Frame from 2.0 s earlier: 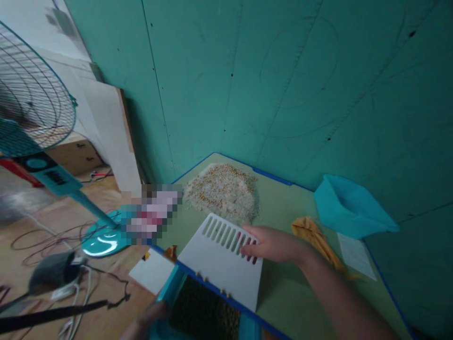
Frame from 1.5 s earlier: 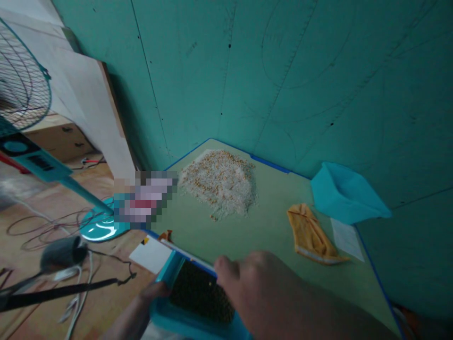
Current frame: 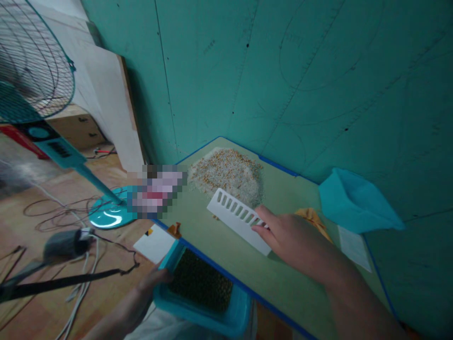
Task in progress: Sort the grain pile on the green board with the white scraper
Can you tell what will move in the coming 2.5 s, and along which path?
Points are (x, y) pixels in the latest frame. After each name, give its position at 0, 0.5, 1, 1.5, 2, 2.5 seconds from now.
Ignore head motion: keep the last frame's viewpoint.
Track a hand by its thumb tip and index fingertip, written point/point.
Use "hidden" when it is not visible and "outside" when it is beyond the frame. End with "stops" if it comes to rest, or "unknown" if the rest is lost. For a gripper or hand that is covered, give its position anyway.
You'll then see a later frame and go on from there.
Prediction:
white slotted scraper: (239, 219) (230, 223) (210, 235) (203, 247) (210, 246) (209, 235)
teal tub of beans: (202, 286) (193, 280) (178, 267) (187, 276) (191, 281) (191, 277)
left hand: (173, 270)/(184, 256) (163, 264)/(167, 266) (148, 256)/(147, 256) (156, 258)/(160, 261) (159, 261)/(163, 266) (160, 259)/(165, 260)
right hand: (258, 228)/(258, 225) (252, 230)/(252, 228) (246, 244)/(238, 247) (243, 258)/(235, 261) (245, 256)/(242, 258) (245, 251)/(233, 248)

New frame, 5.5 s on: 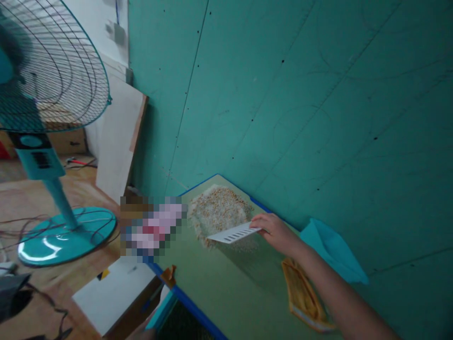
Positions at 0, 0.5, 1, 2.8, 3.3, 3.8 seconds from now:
white slotted scraper: (235, 233) (241, 228) (229, 230) (238, 232) (246, 228) (246, 233)
teal tub of beans: hidden hidden (181, 333) hidden outside outside
right hand: (259, 229)/(249, 228) (257, 231)/(252, 227) (245, 232)/(239, 228) (249, 229)/(248, 227) (261, 229)/(257, 227) (259, 232)/(255, 231)

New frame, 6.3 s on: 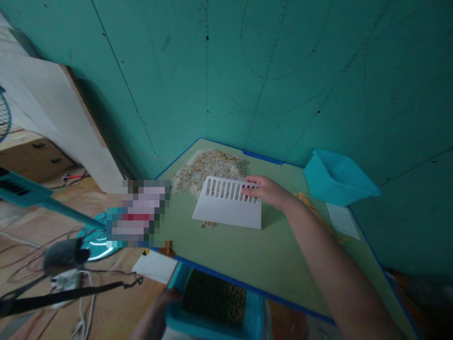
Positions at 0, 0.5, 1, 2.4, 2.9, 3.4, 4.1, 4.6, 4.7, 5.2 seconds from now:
white slotted scraper: (229, 202) (228, 205) (226, 209) (219, 243) (180, 267) (196, 259) (191, 256) (212, 212) (214, 211) (215, 189)
teal tub of beans: (215, 300) (215, 301) (215, 301) (205, 299) (194, 308) (202, 304) (200, 308) (206, 304) stops
right hand: (242, 192)/(241, 191) (240, 195)/(240, 194) (238, 198)/(237, 197) (236, 238)/(235, 237) (220, 293)/(205, 283) (225, 277)/(223, 271) (213, 280)/(202, 264) (228, 225)/(219, 217) (230, 222)/(222, 215) (236, 196)/(228, 192)

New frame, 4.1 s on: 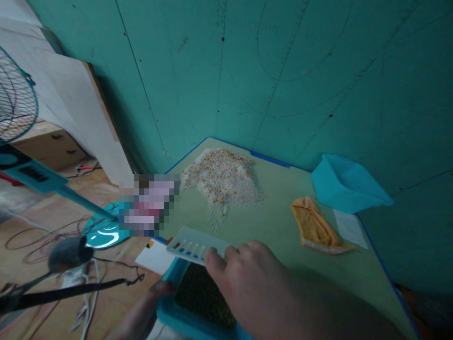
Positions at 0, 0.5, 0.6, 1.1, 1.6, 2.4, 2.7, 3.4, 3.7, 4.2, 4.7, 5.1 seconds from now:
white slotted scraper: (200, 248) (220, 209) (221, 207) (223, 186) (225, 174) (223, 182) (228, 183) (222, 187) (220, 191) (221, 190) (223, 193) (224, 194)
right hand: (220, 273)/(210, 257) (234, 222)/(226, 213) (236, 219)/(228, 212) (244, 194)/(236, 190) (239, 176)/(236, 174) (238, 181)/(236, 179) (238, 183)/(237, 181) (233, 187)/(232, 186) (233, 190)/(232, 188) (235, 190)/(233, 187) (237, 193)/(235, 190) (237, 194)/(236, 192)

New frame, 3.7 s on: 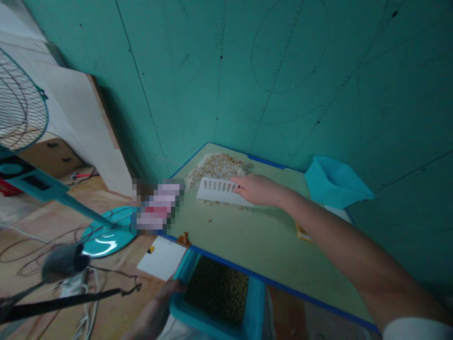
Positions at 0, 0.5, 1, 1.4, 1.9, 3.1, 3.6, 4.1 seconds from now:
white slotted scraper: (224, 192) (225, 191) (227, 193) (228, 194) (224, 200) (226, 228) (230, 264) (290, 208)
right hand: (236, 190)/(235, 188) (238, 190)/(235, 187) (239, 192)/(238, 190) (239, 193)/(239, 192) (236, 198)/(235, 196) (249, 229)/(246, 228) (267, 263)/(261, 265) (306, 211)/(298, 206)

